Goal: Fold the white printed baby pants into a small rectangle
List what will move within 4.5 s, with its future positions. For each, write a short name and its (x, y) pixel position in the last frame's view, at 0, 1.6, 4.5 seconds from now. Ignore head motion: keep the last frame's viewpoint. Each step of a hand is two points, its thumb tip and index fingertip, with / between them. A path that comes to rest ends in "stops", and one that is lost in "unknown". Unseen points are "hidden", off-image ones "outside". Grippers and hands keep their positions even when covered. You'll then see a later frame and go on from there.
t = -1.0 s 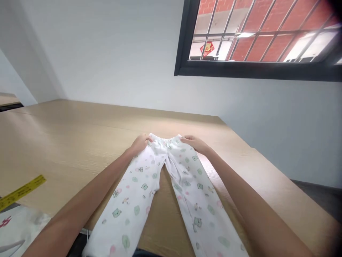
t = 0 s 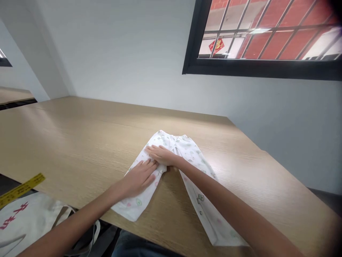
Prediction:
white printed baby pants: (172, 153) (172, 158) (180, 157)
right hand: (151, 153)/(145, 153) (184, 146)/(178, 144) (183, 151)/(178, 144)

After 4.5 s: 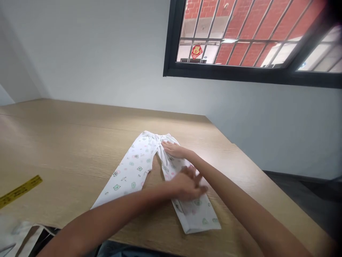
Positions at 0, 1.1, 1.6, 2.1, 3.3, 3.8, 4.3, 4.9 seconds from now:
white printed baby pants: (160, 156) (161, 154) (134, 172) (134, 173) (158, 181) (158, 179) (154, 183) (157, 166)
left hand: (213, 198)/(207, 177) (216, 226)/(215, 224) (118, 194)/(112, 205) (108, 201)/(125, 187) (162, 236)/(172, 221) (145, 232)/(148, 230) (137, 213)/(147, 208) (148, 140)/(153, 139)
right hand: (164, 150)/(160, 143) (171, 140)/(170, 142) (150, 125)/(146, 129) unknown

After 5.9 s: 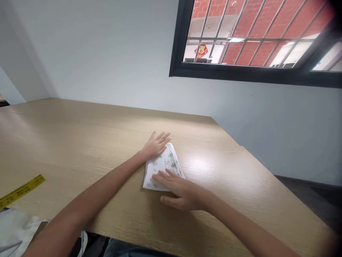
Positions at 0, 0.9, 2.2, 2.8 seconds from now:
left hand: (166, 148)/(171, 141) (150, 157)/(151, 165) (147, 149)/(150, 146) (147, 174)/(149, 172)
right hand: (163, 201)/(153, 177) (173, 162)/(174, 167) (176, 168)/(179, 156) (171, 157)/(165, 149)

